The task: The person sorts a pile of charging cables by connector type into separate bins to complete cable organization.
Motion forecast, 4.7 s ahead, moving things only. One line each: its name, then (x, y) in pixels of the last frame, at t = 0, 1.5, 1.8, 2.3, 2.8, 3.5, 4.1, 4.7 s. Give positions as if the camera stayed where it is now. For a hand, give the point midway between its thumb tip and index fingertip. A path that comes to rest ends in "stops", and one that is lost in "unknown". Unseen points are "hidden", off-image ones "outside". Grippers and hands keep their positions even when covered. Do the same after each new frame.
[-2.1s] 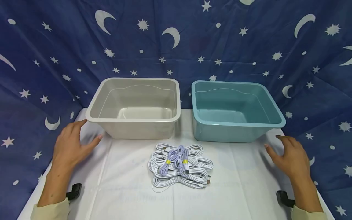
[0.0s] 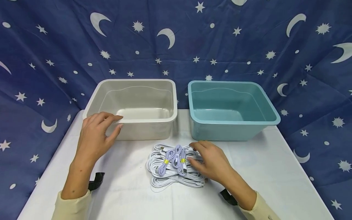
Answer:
purple coiled cable with yellow tie: (183, 160) (183, 140) (175, 129) (166, 106) (143, 117) stops
left hand: (121, 122) (113, 121) stops
right hand: (189, 153) (181, 132) (172, 120) (166, 98) (162, 102) (173, 124) (178, 144) (177, 154)

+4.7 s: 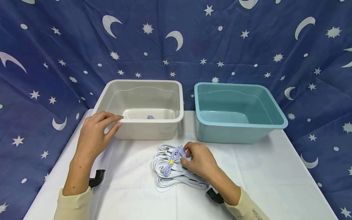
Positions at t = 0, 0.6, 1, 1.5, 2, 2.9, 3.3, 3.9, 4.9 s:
small purple coiled cable: (185, 155) (185, 152) (188, 147) (187, 145) (183, 124) (168, 108) hidden hidden hidden
right hand: (183, 155) (186, 153) (188, 148) (186, 145) (183, 124) (169, 108) (167, 108) (170, 115) (176, 138)

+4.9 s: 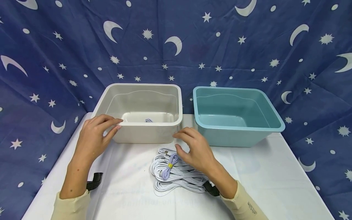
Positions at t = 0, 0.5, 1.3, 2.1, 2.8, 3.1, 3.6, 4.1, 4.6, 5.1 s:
purple coiled cable with yellow tie: (170, 166) (170, 166) (170, 166) (170, 167) (168, 161) (168, 155) (165, 144) (162, 129) (158, 117) (163, 116)
right hand: (175, 141) (171, 151) (168, 164) (169, 165) (169, 159) (169, 154) (165, 143) (162, 128) (159, 117) (157, 115)

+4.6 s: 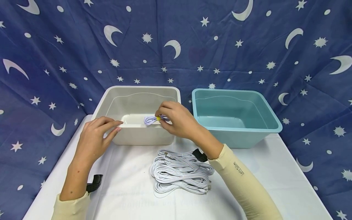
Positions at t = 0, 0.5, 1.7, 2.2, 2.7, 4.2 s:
right hand: (158, 118) (157, 116) (166, 127) (172, 138) (177, 148) (182, 176)

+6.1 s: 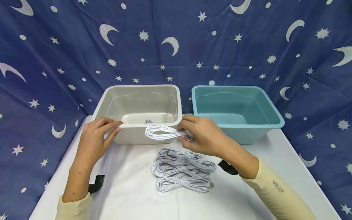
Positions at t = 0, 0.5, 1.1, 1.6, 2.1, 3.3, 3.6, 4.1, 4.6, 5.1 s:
long white coiled cable: (176, 133) (169, 117) (160, 105) (163, 99) (182, 98) (216, 110) (220, 111) hidden hidden hidden
right hand: (180, 135) (171, 118) (160, 106) (165, 100) (184, 99) (218, 110) (223, 111) (221, 114) (215, 127) (207, 143)

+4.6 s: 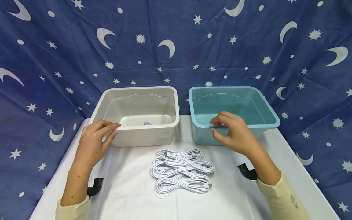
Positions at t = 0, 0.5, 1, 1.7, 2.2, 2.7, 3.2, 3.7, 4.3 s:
white coiled cable: (182, 161) (182, 161) (182, 161) (182, 161) (182, 162) (183, 161) (183, 161) (186, 156) (196, 142)
right hand: (212, 128) (204, 144) (192, 153) (183, 162) (181, 165) (183, 161) (183, 160) (187, 154) (197, 140)

